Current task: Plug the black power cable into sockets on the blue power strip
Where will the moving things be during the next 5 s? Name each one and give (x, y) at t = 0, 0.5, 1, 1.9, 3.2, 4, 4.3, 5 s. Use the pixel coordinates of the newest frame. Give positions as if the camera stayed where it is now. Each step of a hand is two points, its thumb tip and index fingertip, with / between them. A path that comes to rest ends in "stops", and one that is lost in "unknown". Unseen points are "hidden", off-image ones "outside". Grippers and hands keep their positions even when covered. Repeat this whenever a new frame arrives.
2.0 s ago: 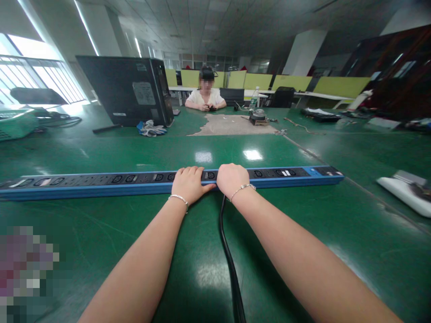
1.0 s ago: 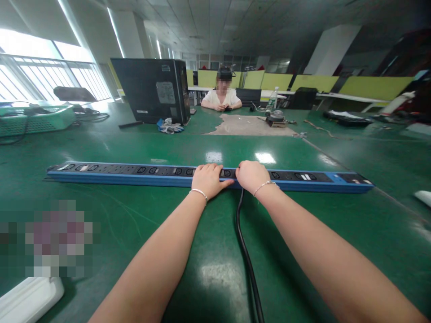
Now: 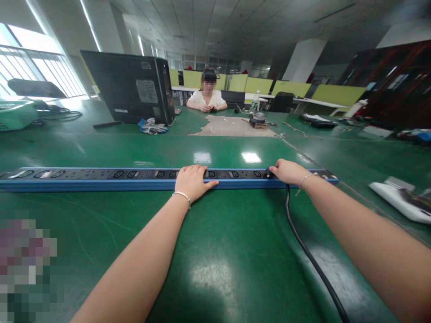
black power cable: (300, 242) (300, 244) (296, 244) hidden (343, 250) (340, 246) (358, 247) (356, 246)

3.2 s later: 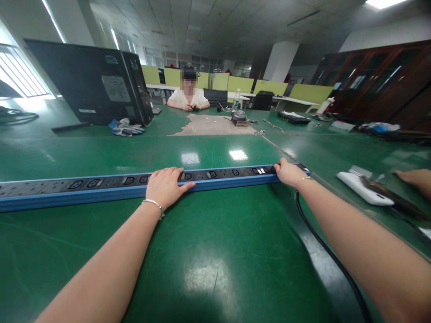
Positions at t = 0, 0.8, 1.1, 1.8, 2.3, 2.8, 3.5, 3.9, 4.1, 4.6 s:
black power cable: (317, 237) (314, 234) (328, 233) (327, 232) (323, 231) (322, 230) (321, 230) (319, 229) (317, 230) (314, 231)
right hand: (275, 164)/(278, 165) (277, 163)/(279, 166) (295, 153)/(298, 157) (284, 163)/(287, 165) (283, 164)/(287, 165) unknown

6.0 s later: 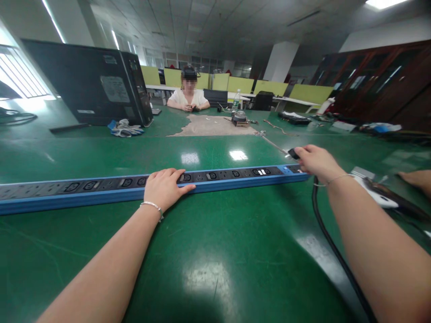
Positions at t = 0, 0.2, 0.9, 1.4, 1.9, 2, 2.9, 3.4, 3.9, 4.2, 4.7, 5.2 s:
black power cable: hidden (307, 239) (287, 239) (289, 241) (289, 242) (287, 241) (248, 239) (237, 241) (233, 241) (226, 243) (226, 246) (218, 240)
left hand: (194, 185)/(184, 172) (194, 185)/(184, 172) (194, 185)/(185, 172) (194, 185)/(184, 172) (194, 185)/(184, 172) (194, 185)/(184, 172) (194, 185)/(184, 172) (195, 186)/(185, 172) (195, 185)/(185, 172) (194, 185)/(185, 172) (193, 184)/(185, 172) (199, 187)/(196, 164)

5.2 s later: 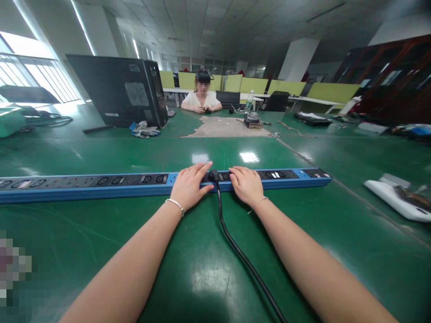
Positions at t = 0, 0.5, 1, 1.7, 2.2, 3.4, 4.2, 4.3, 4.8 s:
black power cable: (230, 239) (227, 239) (225, 235) (158, 239) (168, 244) (170, 236) (123, 246) (120, 248) (119, 249)
left hand: (212, 186)/(210, 164) (217, 179)/(221, 171) (217, 178)/(220, 172) (169, 170)/(170, 162) (176, 179)/(180, 169) (168, 169)/(169, 161) (131, 177)/(132, 168) (132, 178)/(134, 170) (134, 181)/(137, 173)

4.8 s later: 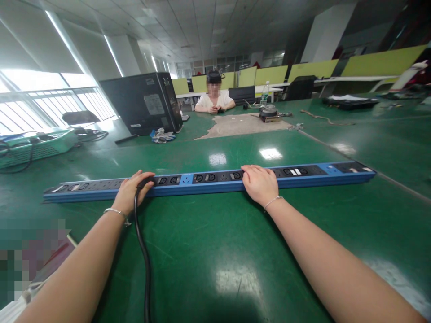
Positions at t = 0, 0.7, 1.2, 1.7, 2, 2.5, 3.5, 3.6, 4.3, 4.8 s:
black power cable: (141, 243) (146, 248) (146, 243) (171, 245) (172, 245) (171, 244) (174, 241) (174, 241) (201, 236) (204, 238)
left hand: (152, 183)/(154, 176) (152, 183)/(154, 176) (143, 176)/(143, 170) (181, 177)/(184, 168) (184, 178)/(187, 168) (188, 181)/(192, 172) (188, 182)/(190, 174) (187, 181)/(189, 173) (222, 172)/(223, 164) (227, 176)/(227, 168)

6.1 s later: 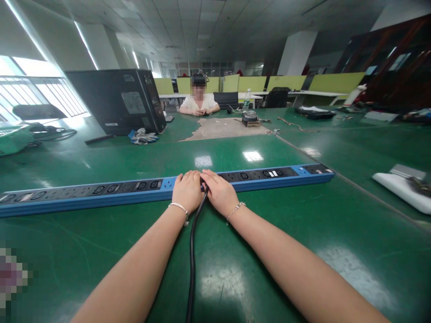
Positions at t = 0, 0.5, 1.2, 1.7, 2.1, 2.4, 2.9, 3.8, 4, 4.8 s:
black power cable: (193, 246) (192, 246) (282, 239) (279, 243) (280, 244) (279, 243) (304, 238) (327, 239) (322, 239) (320, 239)
left hand: (203, 184)/(202, 175) (203, 185)/(202, 174) (214, 191)/(202, 174) stops
right hand: (206, 184)/(198, 175) (207, 181)/(200, 171) (259, 166)/(257, 158) (257, 175)/(253, 166) (256, 176)/(252, 167) (256, 176)/(252, 167) (283, 162)/(284, 152) (291, 169)/(289, 162) (290, 171)/(287, 164) (292, 170)/(291, 163)

